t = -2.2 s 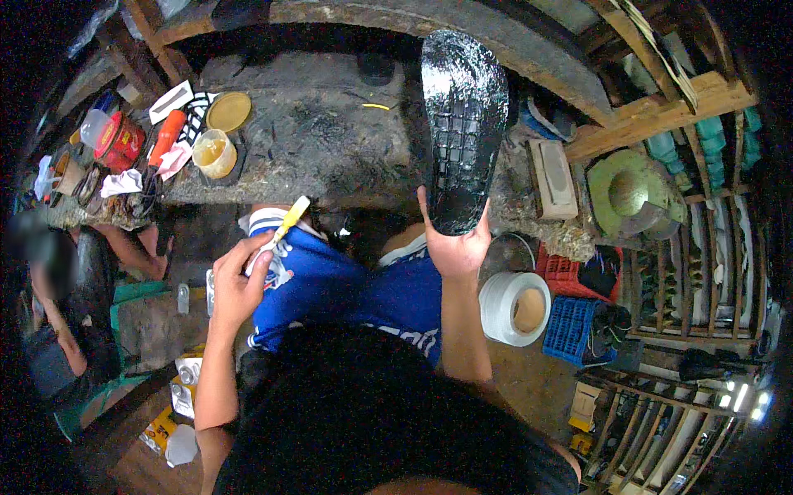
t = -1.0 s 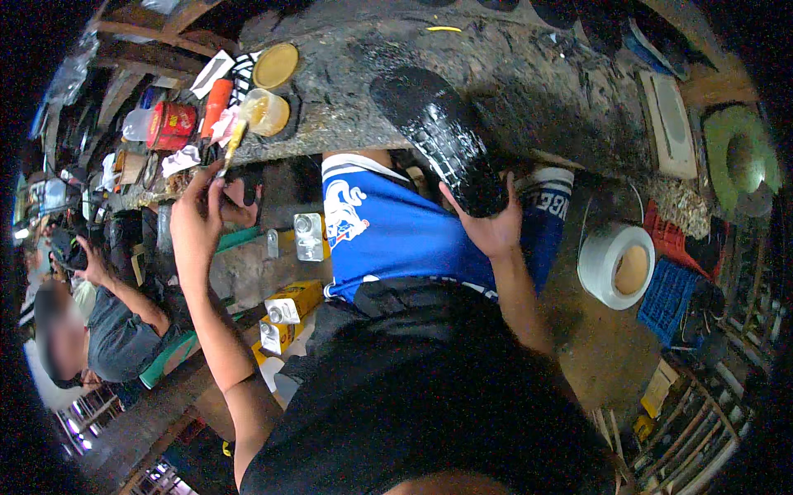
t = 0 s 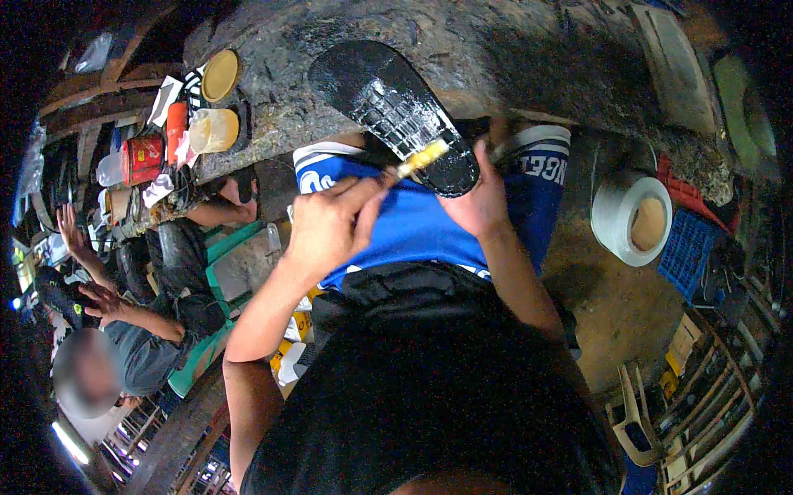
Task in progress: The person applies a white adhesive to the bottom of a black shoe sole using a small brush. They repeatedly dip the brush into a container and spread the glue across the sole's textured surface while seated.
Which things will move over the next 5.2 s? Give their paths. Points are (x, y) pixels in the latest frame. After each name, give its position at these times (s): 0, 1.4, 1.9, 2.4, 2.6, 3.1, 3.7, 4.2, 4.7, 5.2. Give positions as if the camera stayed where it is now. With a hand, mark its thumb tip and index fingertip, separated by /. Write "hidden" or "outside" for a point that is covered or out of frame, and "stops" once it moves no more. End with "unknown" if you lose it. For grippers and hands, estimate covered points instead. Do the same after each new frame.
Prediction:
small yellow and white glue brush: (410, 166) (411, 162) (422, 201) (387, 170) (322, 123) (265, 80) (289, 82) (285, 89) (291, 85) (292, 85)
black rubber shoe sole: (396, 115) (398, 117) (396, 115) (392, 121) (396, 121) (414, 70) hidden hidden hidden hidden
left hand: (373, 192)/(382, 180) (370, 189)/(387, 174) (389, 231)/(398, 221) (370, 205)/(373, 188) (313, 153)/(314, 144) (268, 109)/(262, 93) (292, 107)/(280, 93) (286, 108)/(276, 97) (295, 107)/(282, 97) (292, 107)/(283, 97)
right hand: (475, 141)/(435, 129) (504, 134)/(439, 123) (503, 130)/(431, 120) (466, 146)/(433, 120) (484, 138)/(441, 121) (515, 135)/(474, 105) unknown

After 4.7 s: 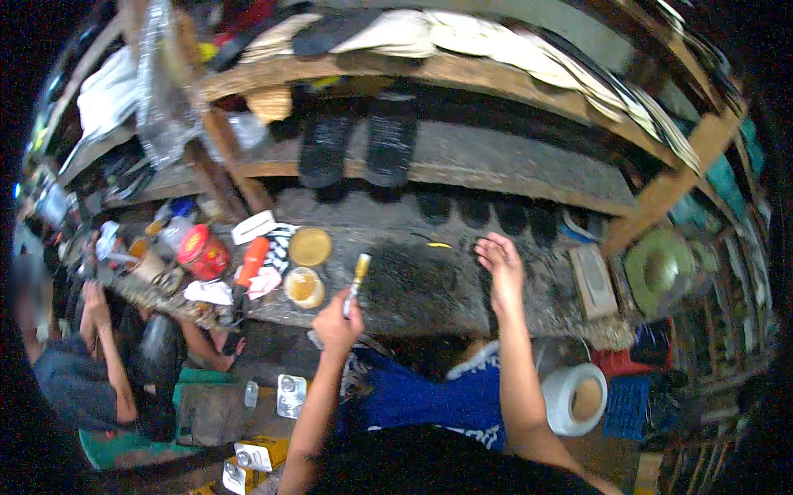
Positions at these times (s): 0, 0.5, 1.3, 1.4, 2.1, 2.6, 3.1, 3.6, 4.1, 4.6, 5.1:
small yellow and white glue brush: (356, 283) (359, 285) (356, 286) (356, 287) (348, 285) (342, 289) (337, 289) (350, 293) (349, 288) (351, 289) (360, 289)
black rubber shoe sole: (335, 31) (316, 40) (448, 61) (436, 106) (577, 212) (547, 254) (391, 226) (372, 206) stops
black rubber shoe sole: (254, 35) (254, 35) (254, 35) (254, 35) (254, 35) (254, 35) (254, 35) (254, 35) (221, 56) (264, 21) (281, 130)
left hand: (352, 301)/(346, 289) (353, 300)/(349, 290) (352, 300)/(348, 291) (351, 301)/(347, 292) (344, 300)/(340, 290) (341, 304)/(334, 294) (337, 306)/(329, 295) (349, 308)/(339, 294) (349, 305)/(341, 290) (351, 306)/(342, 291) (358, 306)/(349, 294)
right hand: (490, 241)/(487, 234) (302, 68)/(333, 28) (465, 158)/(486, 78) (481, 242)/(492, 179) (573, 281)/(594, 251) (539, 336)/(563, 305) (390, 276)/(403, 235) (328, 239)/(340, 209) (193, 40)/(195, 58) (214, 30)/(224, 42) (445, 184)/(378, 150)

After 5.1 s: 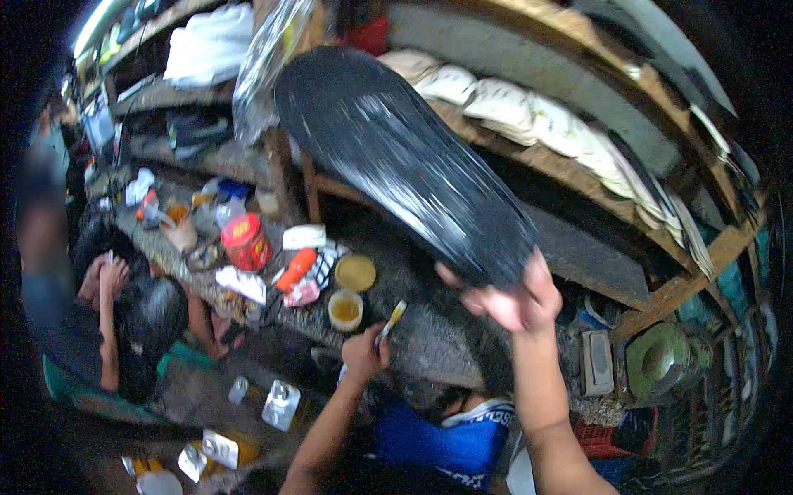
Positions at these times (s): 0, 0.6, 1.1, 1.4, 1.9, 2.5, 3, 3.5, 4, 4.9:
small yellow and white glue brush: (389, 324) (406, 325) (386, 331) (382, 331) (380, 325) (375, 318) (373, 333) (327, 302) (320, 314) (411, 343)
black rubber shoe sole: (403, 167) (456, 292) (399, 235) (377, 239) stops
black rubber shoe sole: (477, 266) (477, 266) (477, 266) (477, 266) (475, 262) (474, 338) (447, 347) (436, 370) (436, 377) (429, 393)
left hand: (382, 340)/(378, 326) (391, 341)/(392, 326) (380, 342)/(377, 331) (377, 342)/(371, 331) (375, 337)/(371, 329) (372, 331)/(367, 322) (357, 349)/(356, 337) (306, 302)/(313, 294) (301, 331)/(306, 317) (390, 356)/(397, 346)
right hand: (536, 262)/(480, 215) (517, 334)/(494, 316) (419, 241)/(409, 241) (383, 240)/(377, 253) (465, 278)/(491, 263) (473, 396)/(509, 371) (454, 403)/(488, 375) (447, 419)/(479, 384) (456, 427)/(485, 396) (442, 446)/(472, 417)

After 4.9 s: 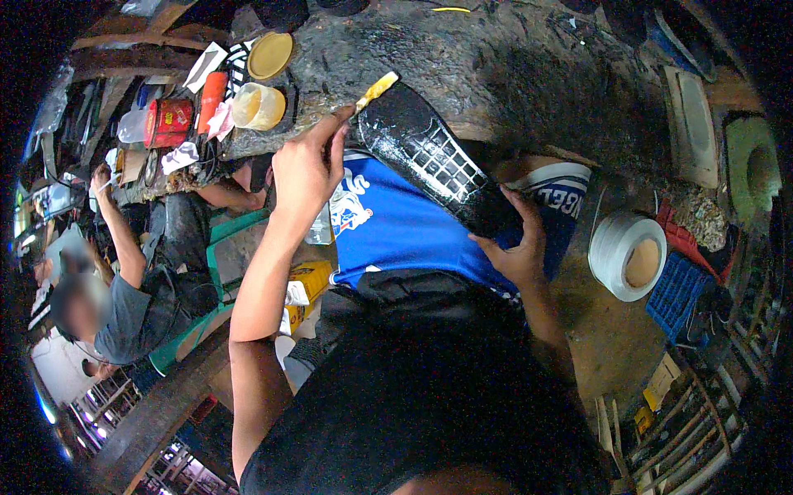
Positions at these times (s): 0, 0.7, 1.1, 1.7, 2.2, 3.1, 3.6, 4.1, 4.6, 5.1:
small yellow and white glue brush: (367, 99) (355, 92) (359, 134) (355, 108) (396, 195) (375, 191) (351, 122) (352, 110) (352, 137) (357, 97)
left hand: (341, 131)/(348, 112) (335, 122)/(343, 104) (323, 155)/(338, 138) (328, 136)/(339, 119) (369, 217)/(379, 203) (356, 217)/(364, 202) (333, 154)/(340, 137) (317, 134)/(332, 114) (321, 164)/(331, 148) (336, 127)/(346, 109)

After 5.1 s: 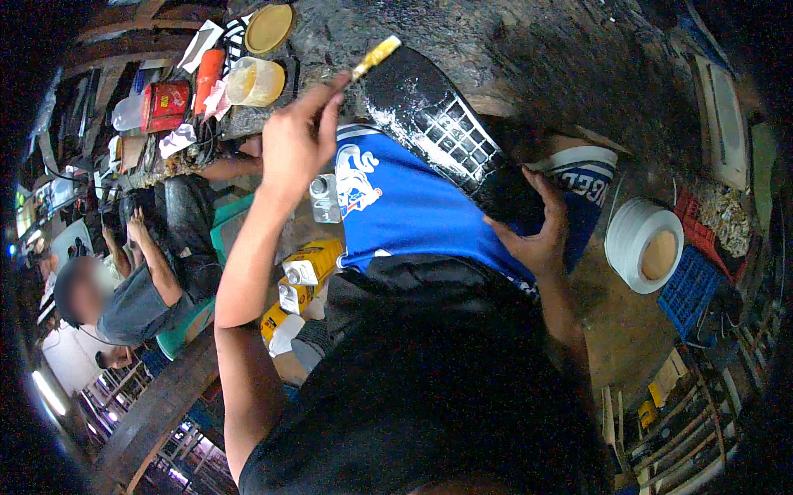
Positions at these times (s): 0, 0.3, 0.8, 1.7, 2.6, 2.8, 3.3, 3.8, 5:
small yellow and white glue brush: (364, 67) (429, 130) (413, 99) (380, 89) (411, 203) (239, 104) (162, 86) (316, 142) (404, 123)
black rubber shoe sole: (451, 135) (449, 137) (450, 134) (450, 132) (462, 114) (456, 87) (455, 91) (447, 94) (452, 103)
left hand: (341, 100)/(352, 80) (392, 150)/(407, 131) (378, 115)/(390, 97) (350, 122)/(364, 110) (370, 219)/(381, 200) (223, 148)/(224, 130) (162, 123)/(165, 106) (293, 180)/(298, 158) (381, 148)/(385, 130)
right hand: (491, 218)/(530, 171) (491, 219)/(532, 170) (492, 218)/(532, 171) (493, 214)/(536, 170) (492, 206)/(545, 156) (483, 176)/(532, 124) (534, 156)/(529, 130) (518, 140)/(486, 120) (531, 148)/(507, 129)

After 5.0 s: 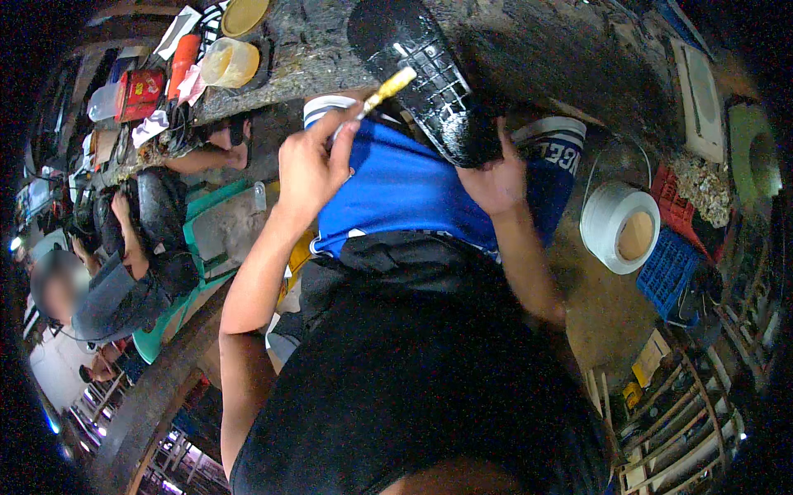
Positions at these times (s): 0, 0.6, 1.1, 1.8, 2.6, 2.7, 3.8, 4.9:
small yellow and white glue brush: (377, 99) (355, 99) (391, 140) (399, 102) (382, 45) (383, 49) (401, 162) (353, 90)
black rubber shoe sole: (425, 80) (425, 80) (422, 79) (431, 98) (431, 108) (432, 109) (433, 107) (440, 100)
left hand: (353, 125)/(358, 107) (340, 131)/(345, 114) (359, 148)/(366, 133) (365, 118)/(374, 103) (350, 73)/(354, 63) (350, 73)/(354, 63) (371, 184)/(378, 173) (331, 116)/(337, 99)
right hand: (505, 123)/(480, 105) (492, 122)/(467, 105) (499, 123)/(471, 103) (505, 146)/(477, 127) (493, 166)/(473, 148) (488, 167)/(471, 150) (508, 155)/(472, 139) (494, 152)/(470, 137)

